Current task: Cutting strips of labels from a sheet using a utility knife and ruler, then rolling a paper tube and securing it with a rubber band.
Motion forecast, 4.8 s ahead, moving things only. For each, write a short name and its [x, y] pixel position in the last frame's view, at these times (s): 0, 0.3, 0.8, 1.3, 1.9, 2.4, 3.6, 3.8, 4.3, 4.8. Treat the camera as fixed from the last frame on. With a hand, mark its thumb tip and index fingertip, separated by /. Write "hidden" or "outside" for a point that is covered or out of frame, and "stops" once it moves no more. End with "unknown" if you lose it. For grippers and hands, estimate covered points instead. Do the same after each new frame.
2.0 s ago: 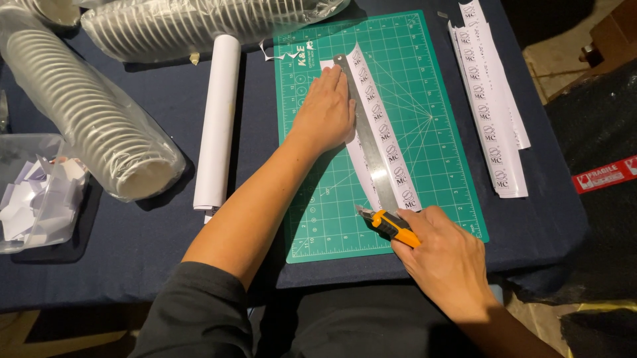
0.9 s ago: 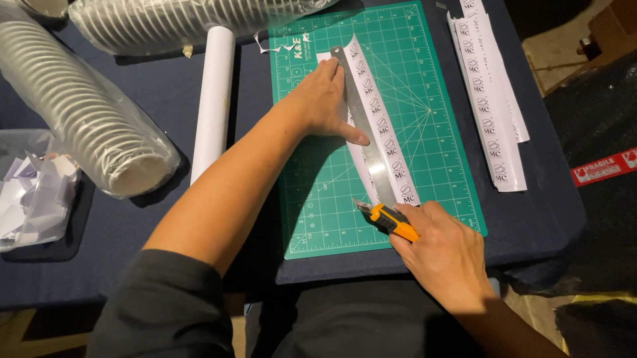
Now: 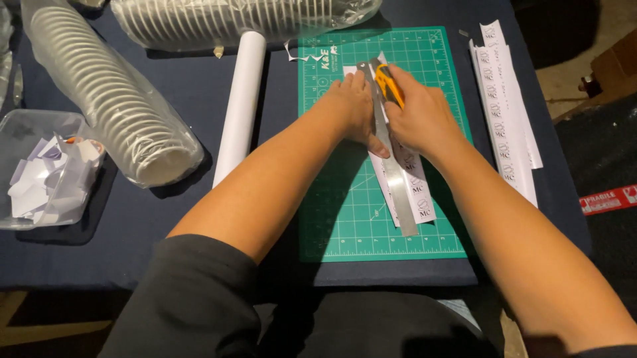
yellow and black utility knife: [388, 85] [384, 81] [379, 78] [376, 79] [386, 114] [401, 157] [433, 258] [461, 271] [444, 189] [538, 174]
white strip of MC labels: [408, 154] [408, 154] [408, 154] [408, 154] [408, 154] [408, 154] [408, 154] [408, 154] [406, 138] [505, 121]
white strip of MC labels: [377, 164] [378, 165] [379, 164] [377, 165] [378, 165] [378, 163] [377, 163] [377, 162] [371, 141] [371, 144]
left hand: [387, 160]/[374, 77] [388, 160]/[374, 85] [390, 159]/[376, 83] [390, 159]/[379, 89] [390, 159]/[374, 86] [390, 160]/[374, 82] [389, 162]/[374, 83] [391, 159]/[372, 84] [388, 156]/[365, 100] [384, 151]/[359, 121]
right hand: [392, 102]/[391, 64] [393, 95]/[389, 66] [391, 95]/[383, 72] [394, 96]/[388, 95] [402, 136]/[396, 125] [412, 182]/[406, 144] [445, 300]/[441, 252] [462, 299]/[472, 248] [430, 204]/[442, 199] [517, 192]/[541, 189]

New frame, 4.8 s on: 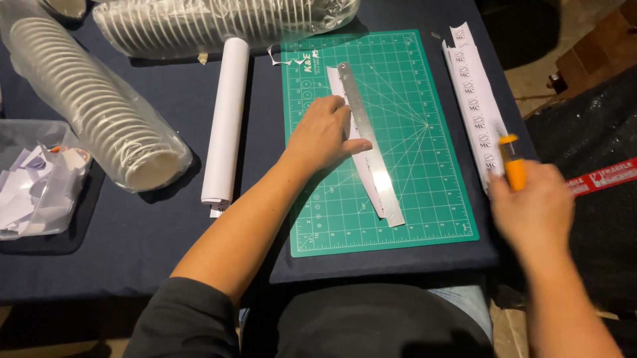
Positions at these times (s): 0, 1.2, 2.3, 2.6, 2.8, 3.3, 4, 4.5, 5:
yellow and black utility knife: [512, 162] [384, 218] [376, 225] [376, 226] [376, 226] [376, 226] [376, 235] stops
steel ruler: [369, 144] [361, 148] [353, 148] stops
white strip of MC labels: [356, 142] [369, 140] [364, 135] [364, 133] [365, 132] [365, 132] [365, 139] stops
left hand: [369, 149]/[344, 121] [371, 148]/[345, 121] [349, 129]/[334, 97] stops
right hand: [494, 180]/[515, 176] [389, 233]/[386, 208] [382, 238]/[384, 203] [379, 238]/[384, 205] [380, 238]/[383, 205] [379, 239]/[384, 204] [384, 244]/[388, 222] stops

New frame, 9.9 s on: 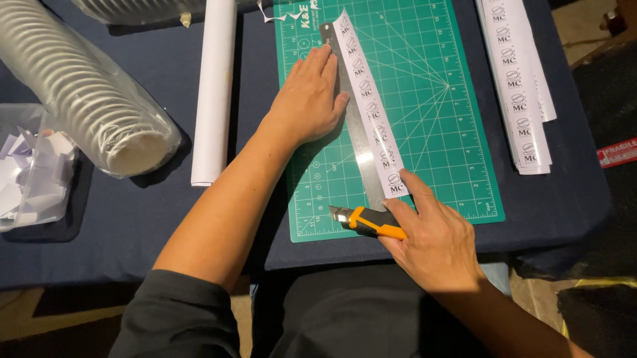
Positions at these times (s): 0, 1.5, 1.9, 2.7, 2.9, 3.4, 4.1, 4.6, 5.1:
yellow and black utility knife: [373, 223] [345, 43] [345, 38] [339, 38] [340, 38] [344, 42] [340, 43] [344, 60] [351, 87]
white strip of MC labels: [371, 106] [339, 121] stops
left hand: [349, 94]/[335, 58] [362, 146]/[345, 54] [362, 146]/[346, 54] [362, 147]/[349, 56] [362, 147]/[350, 54] [363, 147]/[347, 55] [364, 147]/[351, 56] [365, 145]/[345, 53] [360, 140]/[346, 63]
right hand: [388, 224]/[390, 205] [353, 63]/[344, 17] [357, 54]/[350, 36] [356, 57]/[356, 53] [356, 56]/[357, 53] [359, 58]/[355, 48] [356, 61]/[356, 57] [362, 80]/[362, 75] [366, 110]/[365, 97]

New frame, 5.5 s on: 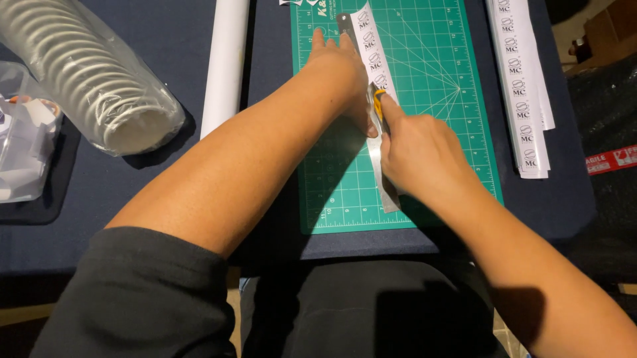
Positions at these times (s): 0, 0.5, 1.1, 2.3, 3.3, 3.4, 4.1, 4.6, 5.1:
yellow and black utility knife: [378, 107] [389, 143] [398, 174] [410, 221] [432, 160] [434, 150] [542, 159] [523, 169] [512, 107]
white strip of MC labels: [380, 78] [380, 78] [380, 78] [380, 78] [396, 104] [394, 103] [436, 108] [431, 116] [429, 117]
left hand: [381, 140]/[364, 56] [383, 140]/[361, 60] [383, 141]/[360, 61] [380, 141]/[360, 65] [369, 146]/[348, 56] [377, 148]/[354, 64] [411, 142]/[398, 121] [403, 123]/[393, 120] [407, 131]/[395, 111]
right hand: [390, 138]/[384, 96] [396, 175]/[395, 128] [402, 207]/[404, 158] [418, 261]/[416, 214] [412, 179]/[440, 140] [422, 169]/[432, 149] [501, 170]/[506, 154] [492, 185]/[493, 174] [493, 129]/[507, 101]

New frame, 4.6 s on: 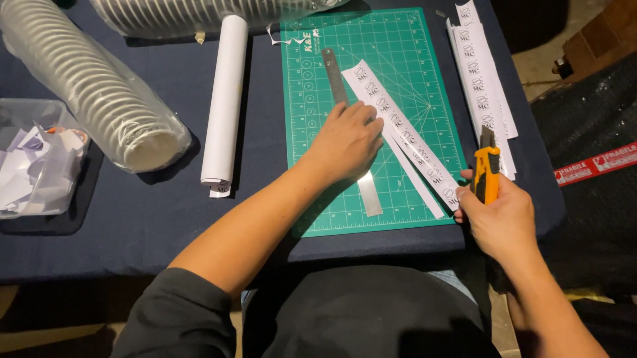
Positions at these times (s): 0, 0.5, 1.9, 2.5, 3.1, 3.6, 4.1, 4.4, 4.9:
yellow and black utility knife: [486, 174] [466, 120] [400, 81] [394, 76] [436, 75] [525, 99] [522, 20] [519, 44] [419, 94]
white strip of MC labels: [405, 132] [404, 133] [404, 133] [372, 126] [427, 143] [511, 168] [490, 69] [480, 84] [480, 84]
thin white paper offcut: [404, 161] [404, 161] [404, 161] [362, 151] [321, 142] [300, 166] [251, 125] [243, 157] [247, 101]
left hand: [379, 139]/[371, 137] [383, 145]/[371, 129] [364, 127]/[356, 93] [365, 93]/[368, 97] [333, 72]/[335, 83] [316, 74]/[313, 97] [250, 40]/[249, 45] [246, 52]/[245, 52] [240, 81]/[211, 71]
right hand: [461, 190]/[462, 180] [452, 139]/[463, 116] [398, 103]/[404, 75] [375, 102]/[386, 82] [412, 104]/[420, 86] [498, 126]/[504, 105] [497, 49]/[517, 42] [506, 62]/[514, 67] [418, 110]/[429, 95]

